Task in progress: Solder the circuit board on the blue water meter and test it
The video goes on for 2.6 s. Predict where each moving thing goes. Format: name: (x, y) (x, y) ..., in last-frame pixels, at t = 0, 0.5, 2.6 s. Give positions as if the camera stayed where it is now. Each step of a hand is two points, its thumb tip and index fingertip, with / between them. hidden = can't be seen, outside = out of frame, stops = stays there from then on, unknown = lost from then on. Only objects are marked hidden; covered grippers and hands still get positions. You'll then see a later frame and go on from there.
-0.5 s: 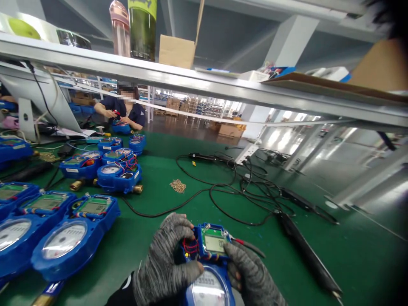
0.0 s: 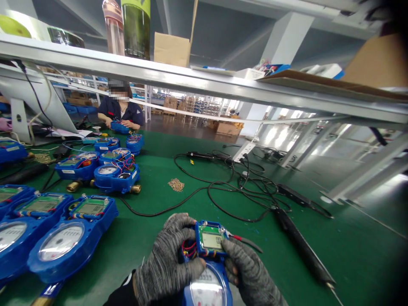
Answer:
left hand: (201, 263)/(201, 237) (208, 268)/(209, 237) (185, 238)/(188, 239)
right hand: (224, 240)/(227, 269) (224, 238)/(228, 267) (224, 237)/(221, 253)

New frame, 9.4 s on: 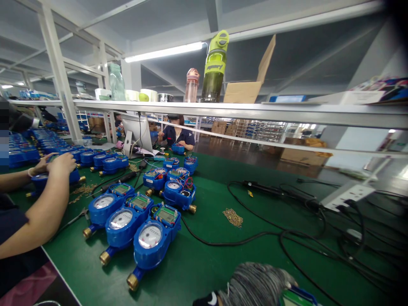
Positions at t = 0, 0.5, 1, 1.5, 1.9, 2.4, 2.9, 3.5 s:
blue water meter with exposed LCD circuit board: (298, 298) outside outside outside outside outside outside outside
left hand: outside/(301, 296) outside/(298, 298) outside/(285, 280) outside/(290, 285) outside/(300, 286) outside/(281, 281) outside/(264, 290) (259, 287)/(260, 292)

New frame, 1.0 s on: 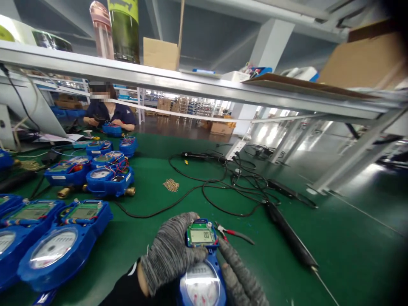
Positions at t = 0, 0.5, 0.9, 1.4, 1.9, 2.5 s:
left hand: (202, 253)/(196, 216) (203, 250)/(197, 218) (205, 264)/(201, 216) (198, 252)/(192, 218) (179, 250)/(180, 231) (177, 231)/(178, 234)
right hand: (226, 279)/(220, 240) (224, 251)/(218, 221) (202, 245)/(197, 215) (192, 250)/(193, 219) (188, 250)/(192, 221) (186, 251)/(191, 222)

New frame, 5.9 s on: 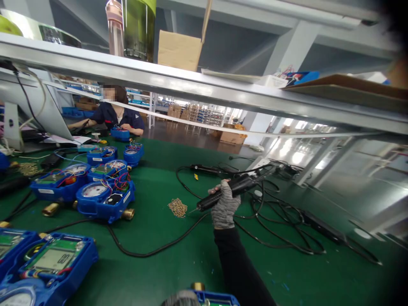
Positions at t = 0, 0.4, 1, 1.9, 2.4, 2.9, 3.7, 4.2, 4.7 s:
black corded electric screwdriver: (228, 192) (226, 192) outside hidden hidden hidden (360, 231) (222, 193) (238, 197)

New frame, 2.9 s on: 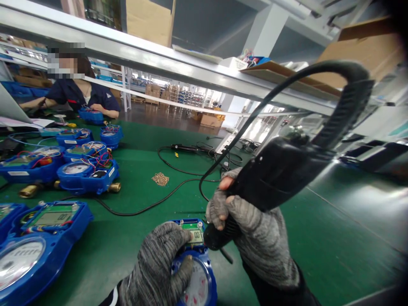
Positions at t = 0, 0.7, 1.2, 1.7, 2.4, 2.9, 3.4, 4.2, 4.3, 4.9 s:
blue water meter with exposed LCD circuit board: (193, 261) (186, 236) (186, 236) (186, 236) (186, 236) (186, 236) (187, 241) (190, 249) stops
black corded electric screwdriver: (263, 189) (258, 155) (193, 157) (203, 157) (227, 165) (222, 166) (230, 154) (190, 150) (187, 151) (200, 154)
left hand: (184, 256)/(186, 236) (149, 216)/(150, 207) (128, 199)/(135, 200) (140, 201)/(140, 199) (152, 203)/(160, 214) (152, 209)/(159, 212) unknown
right hand: (223, 194)/(222, 184) (245, 147)/(245, 146) (188, 153)/(192, 153) (199, 151)/(203, 151) (222, 159)/(221, 153) (215, 159)/(215, 155) (221, 148)/(220, 145) (181, 156)/(183, 150) (180, 157)/(183, 151) (192, 156)/(188, 143)

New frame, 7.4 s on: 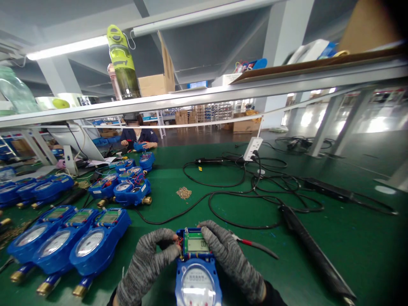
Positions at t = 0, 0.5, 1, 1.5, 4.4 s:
left hand: (177, 245)/(174, 238) (175, 237)/(173, 236) (179, 229)/(178, 223) (176, 234)/(181, 228) (174, 239)/(183, 231)

